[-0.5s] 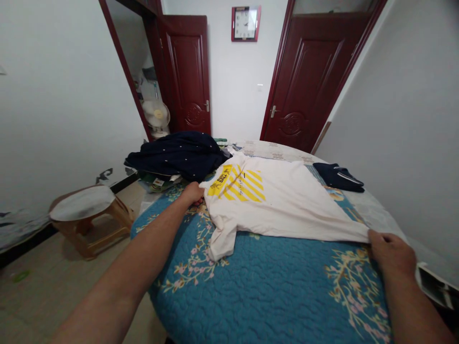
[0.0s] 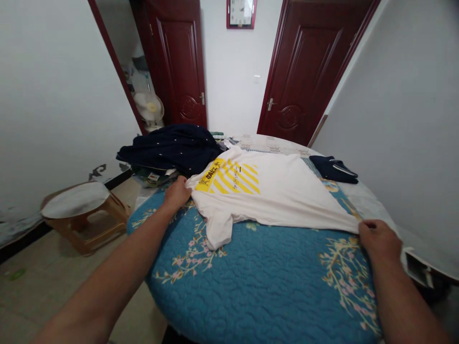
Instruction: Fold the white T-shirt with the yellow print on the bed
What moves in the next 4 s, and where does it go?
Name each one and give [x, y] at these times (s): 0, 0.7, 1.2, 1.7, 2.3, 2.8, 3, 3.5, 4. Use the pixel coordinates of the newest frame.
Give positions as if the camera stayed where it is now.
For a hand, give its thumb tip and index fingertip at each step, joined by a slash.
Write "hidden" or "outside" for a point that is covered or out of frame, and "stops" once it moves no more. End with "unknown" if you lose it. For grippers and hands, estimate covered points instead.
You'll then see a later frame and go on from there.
white T-shirt with yellow print: [268, 191] [265, 194] [264, 193] [259, 190] stops
left hand: [190, 189]/[187, 182] [202, 238]/[194, 243] [199, 246]/[194, 247] [233, 221]/[232, 215] [243, 221]/[242, 223] [247, 213]/[247, 216] [248, 203]/[250, 202] [247, 207]/[249, 205] [245, 206]/[246, 197]
right hand: [362, 224]/[361, 225] [362, 223]/[358, 221] [364, 229]/[358, 224] [361, 221]/[358, 222] [358, 220]/[357, 222] [361, 224]/[361, 222] [346, 202]/[343, 203] [331, 196]/[331, 198] [336, 197]/[339, 199]

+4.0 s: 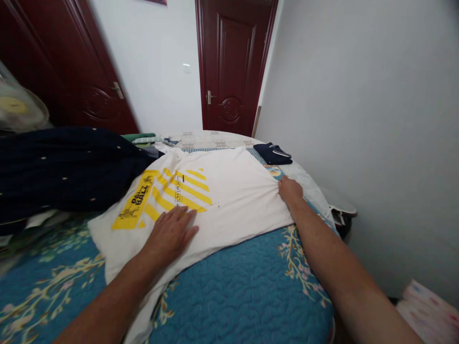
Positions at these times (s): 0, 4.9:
left hand: [194, 227]/[195, 214] [106, 222]/[106, 220]

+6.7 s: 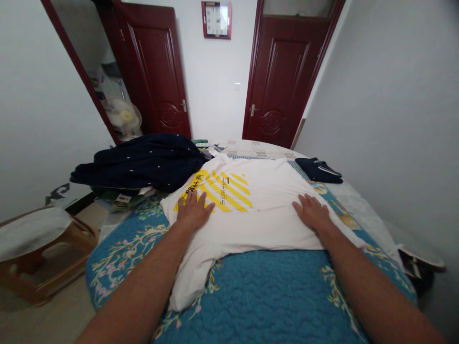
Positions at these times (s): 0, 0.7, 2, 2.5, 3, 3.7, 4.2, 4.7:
left hand: [212, 203]/[204, 193] [221, 210]/[220, 195] [215, 205]/[208, 195] [215, 203]/[209, 193] [215, 202]/[209, 193] [219, 204]/[215, 190] [221, 207]/[222, 196] [220, 208]/[221, 198]
right hand: [295, 203]/[300, 196] [263, 201]/[263, 190] [287, 180]/[291, 176] [269, 200]/[268, 193] [312, 203]/[319, 198] [314, 201]/[320, 195] [238, 191]/[238, 183] [283, 177]/[287, 173]

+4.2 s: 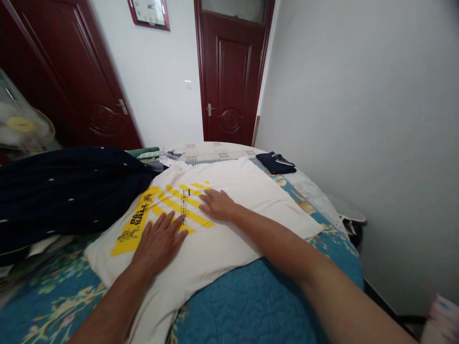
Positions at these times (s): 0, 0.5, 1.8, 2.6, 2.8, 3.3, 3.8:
white T-shirt with yellow print: [215, 211] [215, 211] [215, 211] [225, 220] [224, 222] [224, 226] [223, 226]
left hand: [183, 231]/[183, 216] [181, 232]/[183, 218] [185, 230]/[184, 216] [144, 265]/[148, 244] [119, 297]/[127, 276] outside outside/[128, 324]
right hand: [201, 205]/[200, 195] [247, 178]/[251, 173] unknown

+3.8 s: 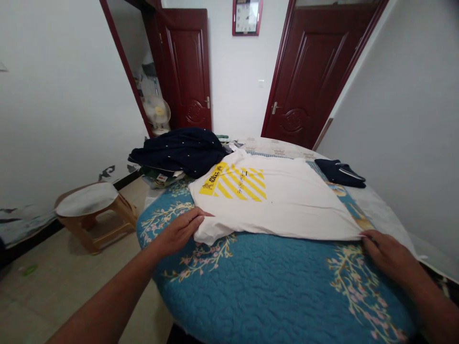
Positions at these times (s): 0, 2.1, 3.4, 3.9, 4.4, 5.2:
white T-shirt with yellow print: [271, 196] [266, 176] [271, 197] stops
left hand: [204, 217]/[212, 219] [197, 180]/[196, 182] unknown
right hand: [363, 240]/[359, 240] [335, 190]/[331, 188] [365, 215]/[360, 212] [345, 206]/[341, 206] [343, 203]/[341, 200] [312, 197]/[307, 193]

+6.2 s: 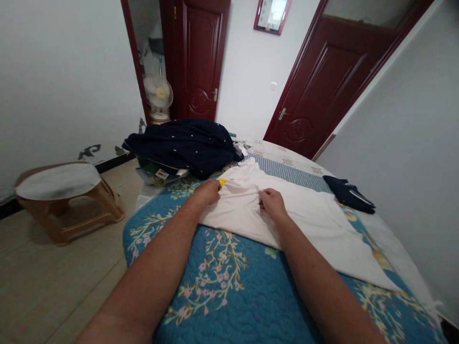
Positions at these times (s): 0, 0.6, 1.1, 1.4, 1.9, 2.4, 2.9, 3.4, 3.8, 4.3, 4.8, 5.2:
left hand: [216, 197]/[221, 193] [223, 193]/[226, 192] [222, 190]/[223, 193] [227, 189]/[227, 187] [224, 184]/[223, 186] [224, 182]/[223, 182] [220, 181]/[221, 180] [230, 180]/[230, 178] [235, 176]/[233, 177] [222, 209]/[219, 208] [208, 196]/[214, 191] [218, 196]/[220, 197]
right hand: [260, 191]/[257, 196] [238, 186]/[237, 177] [251, 179]/[249, 182] [248, 177]/[244, 177] [256, 187]/[253, 179] [259, 192]/[255, 193] [256, 193]/[255, 194] [257, 194]/[256, 195] [260, 192]/[259, 192] [264, 214]/[260, 213] [264, 218]/[259, 218] [263, 208]/[258, 205]

